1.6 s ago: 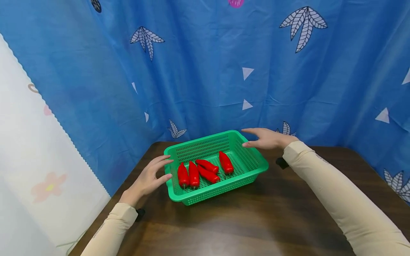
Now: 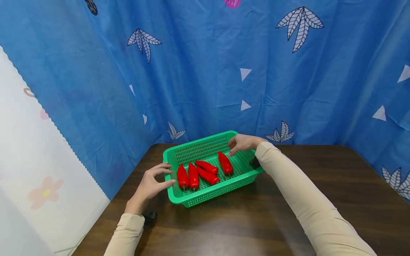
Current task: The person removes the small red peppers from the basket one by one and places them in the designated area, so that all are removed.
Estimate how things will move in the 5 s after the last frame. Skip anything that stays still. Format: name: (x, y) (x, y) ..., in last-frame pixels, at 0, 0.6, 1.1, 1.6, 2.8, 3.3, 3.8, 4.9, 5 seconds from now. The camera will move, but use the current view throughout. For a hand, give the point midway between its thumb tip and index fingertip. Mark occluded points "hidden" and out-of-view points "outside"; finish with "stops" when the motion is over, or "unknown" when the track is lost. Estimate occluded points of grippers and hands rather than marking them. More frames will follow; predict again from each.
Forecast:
red pepper: (226, 164) (226, 164) (226, 164) (224, 167) (224, 167) (223, 167) (224, 168) (217, 152) (217, 149)
right hand: (227, 151) (225, 155) (223, 157) (219, 157) (219, 162) (219, 164) (219, 165) (212, 147) (212, 145)

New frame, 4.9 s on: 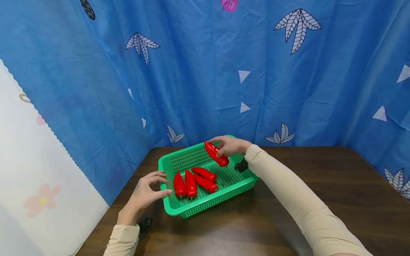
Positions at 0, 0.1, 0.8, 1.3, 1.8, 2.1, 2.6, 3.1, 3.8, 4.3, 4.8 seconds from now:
red pepper: (217, 154) (216, 152) (220, 140) (227, 150) (242, 162) (248, 172) (257, 181) (264, 183) (262, 190) (261, 196) (256, 196)
green plastic basket: (210, 176) (209, 176) (206, 176) (199, 175) (193, 175) (191, 175) stops
left hand: (168, 189) (168, 188) (164, 188) (157, 188) (152, 189) (149, 190) stops
right hand: (212, 150) (212, 147) (217, 133) (225, 143) (241, 154) (247, 164) (257, 173) (264, 176) (262, 184) (258, 188) (259, 189)

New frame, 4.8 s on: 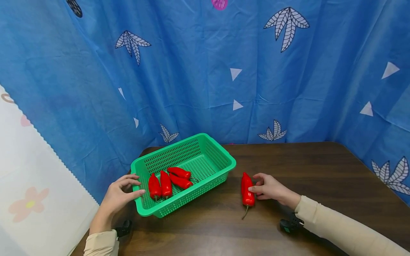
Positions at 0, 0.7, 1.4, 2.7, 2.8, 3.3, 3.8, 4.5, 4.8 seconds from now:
right hand: (252, 186) (252, 180) (236, 156) (195, 155) (194, 155) (188, 161) (186, 166) (185, 170) (186, 172)

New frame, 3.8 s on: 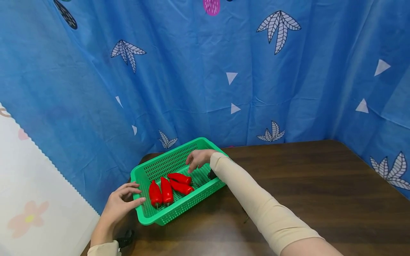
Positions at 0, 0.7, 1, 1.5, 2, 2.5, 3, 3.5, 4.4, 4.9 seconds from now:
right hand: (185, 170) (185, 175) (186, 177) (186, 182) (188, 184) (192, 188) (191, 186) (186, 185) (184, 187) (183, 188)

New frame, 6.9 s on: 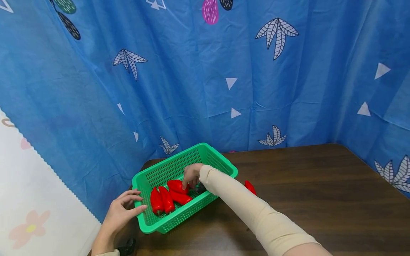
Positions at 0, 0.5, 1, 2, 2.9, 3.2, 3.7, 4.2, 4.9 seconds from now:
red pepper: (177, 186) (176, 185) (179, 174) (182, 164) (189, 165) (194, 167) (214, 169) (235, 168) (255, 177)
right hand: (182, 190) (181, 189) (184, 180) (187, 172) (195, 174) (201, 177) (220, 180) (239, 180) (260, 189)

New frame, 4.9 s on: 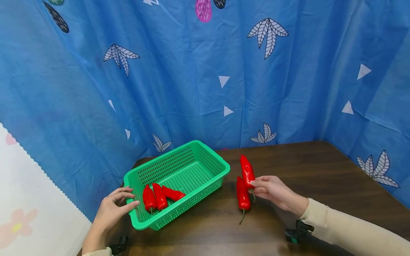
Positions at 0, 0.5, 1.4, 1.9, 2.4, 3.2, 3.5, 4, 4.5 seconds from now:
red pepper: (247, 172) (254, 183) (255, 193) (256, 193) (255, 193) (256, 194) stops
right hand: (251, 184) (256, 195) (258, 204) (261, 202) (259, 204) (260, 206) (262, 205) (263, 202) (265, 198)

